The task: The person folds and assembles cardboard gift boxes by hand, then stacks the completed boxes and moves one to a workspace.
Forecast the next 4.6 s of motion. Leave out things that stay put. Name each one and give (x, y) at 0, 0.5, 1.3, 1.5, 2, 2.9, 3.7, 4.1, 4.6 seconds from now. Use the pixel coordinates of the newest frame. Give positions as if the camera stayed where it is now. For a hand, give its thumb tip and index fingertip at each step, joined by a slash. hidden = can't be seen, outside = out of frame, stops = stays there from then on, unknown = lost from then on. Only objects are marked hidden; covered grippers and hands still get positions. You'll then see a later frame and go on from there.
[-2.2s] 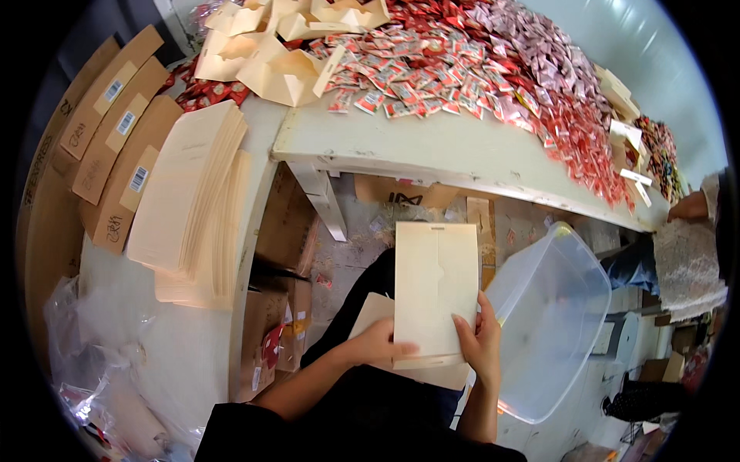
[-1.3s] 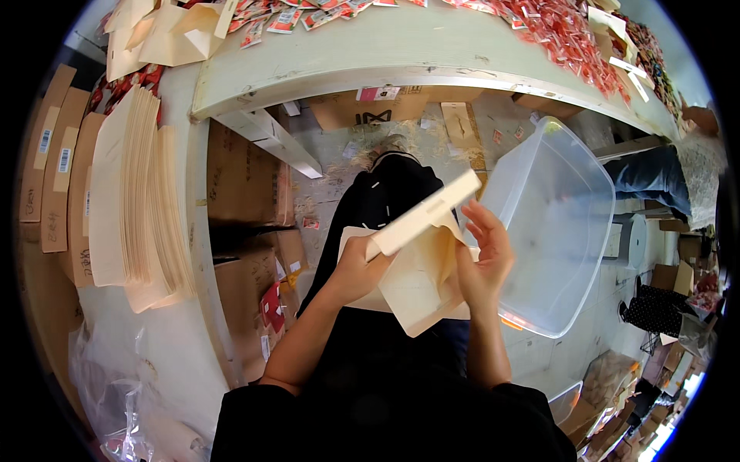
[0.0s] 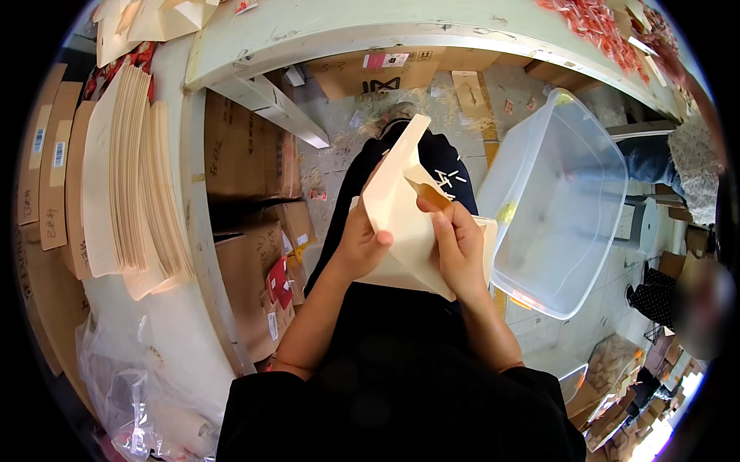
cream cardboard gift box blank: (405, 217) (396, 239) (395, 243) (389, 247) (400, 240) (375, 232) (378, 235) (357, 243) (392, 254)
left hand: (381, 236)/(385, 173) (358, 203)/(405, 191) (344, 216)/(389, 202) (351, 222)/(390, 204) (352, 228)/(386, 206) (339, 217)/(364, 199) (328, 221)/(365, 200) (328, 245)/(343, 198) (387, 320)/(376, 238)
right hand: (432, 217)/(435, 233) (375, 282)/(393, 271) (373, 300)/(378, 283) (370, 307)/(373, 286) (384, 292)/(375, 280) (369, 290)/(357, 280) (376, 283)/(364, 272) (387, 288)/(364, 271) (406, 241)/(421, 237)

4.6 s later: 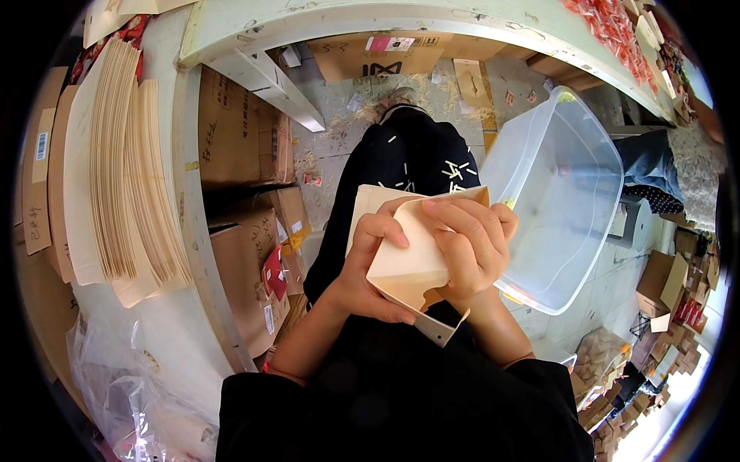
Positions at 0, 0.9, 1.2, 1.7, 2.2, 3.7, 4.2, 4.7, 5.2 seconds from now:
cream cardboard gift box blank: (419, 256) (426, 260) (429, 253) (392, 240) (393, 221) (400, 231) (415, 234) (411, 228) (406, 211)
left hand: (413, 325)/(403, 240) (430, 306)/(410, 228) (427, 295)/(406, 216) (367, 245)/(355, 193) (350, 207)/(345, 182) (368, 221)/(360, 182) (375, 216)/(384, 209) (373, 197)/(381, 203) (351, 184)/(351, 174)
right hand: (431, 242)/(449, 238) (444, 232)/(458, 234) (437, 234)/(460, 224) (431, 254)/(417, 210) (433, 223)/(440, 205) (448, 224)/(441, 193) (461, 215)/(451, 209) (464, 206)/(452, 209) (486, 208)/(476, 179)

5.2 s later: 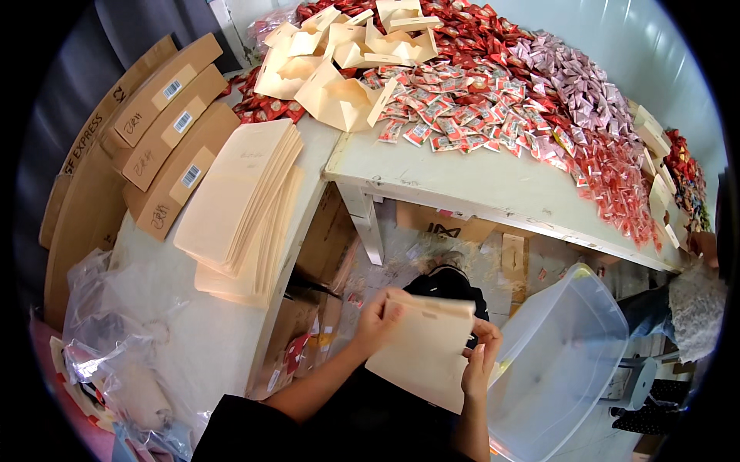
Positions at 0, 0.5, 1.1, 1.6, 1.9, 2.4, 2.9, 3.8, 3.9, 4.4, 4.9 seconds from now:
cream cardboard gift box blank: (428, 328) (346, 40) hidden hidden hidden hidden hidden hidden hidden hidden hidden
cream cardboard gift box blank: (421, 370) (429, 363) (430, 361) (420, 311) (428, 316) (430, 319) (419, 309) (435, 309) (437, 327) (437, 351) (481, 318)
left hand: (401, 300)/(403, 295) (391, 206)/(371, 169) (388, 335)/(385, 319) (410, 339)/(417, 321) (420, 347)/(425, 342) (449, 376)/(452, 352) (438, 367)/(444, 351) (415, 364)/(437, 337) (362, 312)/(413, 313) (390, 317)/(413, 323) (430, 335)/(441, 338)
right hand: (481, 342)/(481, 324) (488, 363)/(504, 351) (481, 376)/(499, 364) (501, 360)/(490, 341) (493, 374)/(479, 356) (483, 352)/(471, 347) (458, 362)/(461, 349) (501, 337)/(486, 332) (505, 341)/(489, 344) (509, 347)/(492, 347) (444, 361)/(448, 351)

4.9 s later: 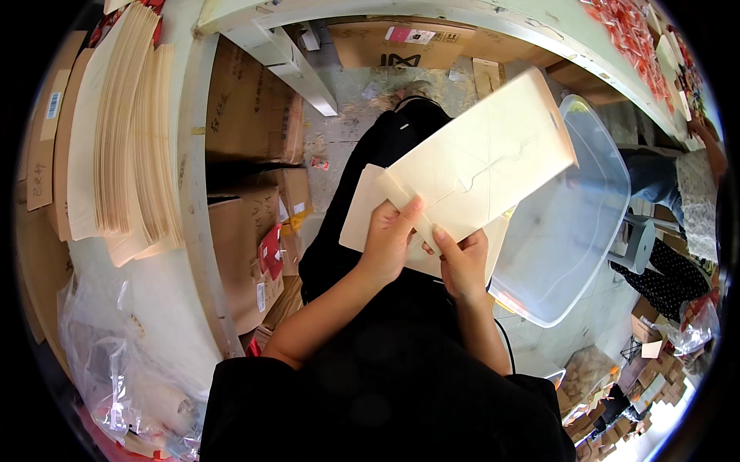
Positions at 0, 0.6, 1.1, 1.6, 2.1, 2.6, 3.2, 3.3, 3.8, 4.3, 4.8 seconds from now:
cream cardboard gift box blank: (483, 164) (421, 141) (412, 145) (407, 208) (411, 205) (411, 198) (421, 198) (421, 200) (433, 204) (406, 221) (400, 240)
left hand: (414, 197)/(430, 197) (422, 224)/(425, 212) (419, 227)/(422, 206) (394, 214)/(402, 191) (409, 236)/(417, 209) (392, 225)/(397, 201) (403, 218)/(401, 201) (398, 219)/(396, 205) (379, 196)/(381, 172) (322, 211)/(378, 177) (369, 194)/(414, 191)
right hand: (441, 231)/(443, 212) (446, 225)/(451, 209) (451, 233)/(450, 212) (435, 229)/(463, 172) (444, 220)/(475, 174) (459, 219)/(494, 179) (422, 214)/(424, 187) (429, 217)/(424, 197) (426, 220)/(428, 220) (389, 258)/(397, 245) (372, 285)/(381, 268)

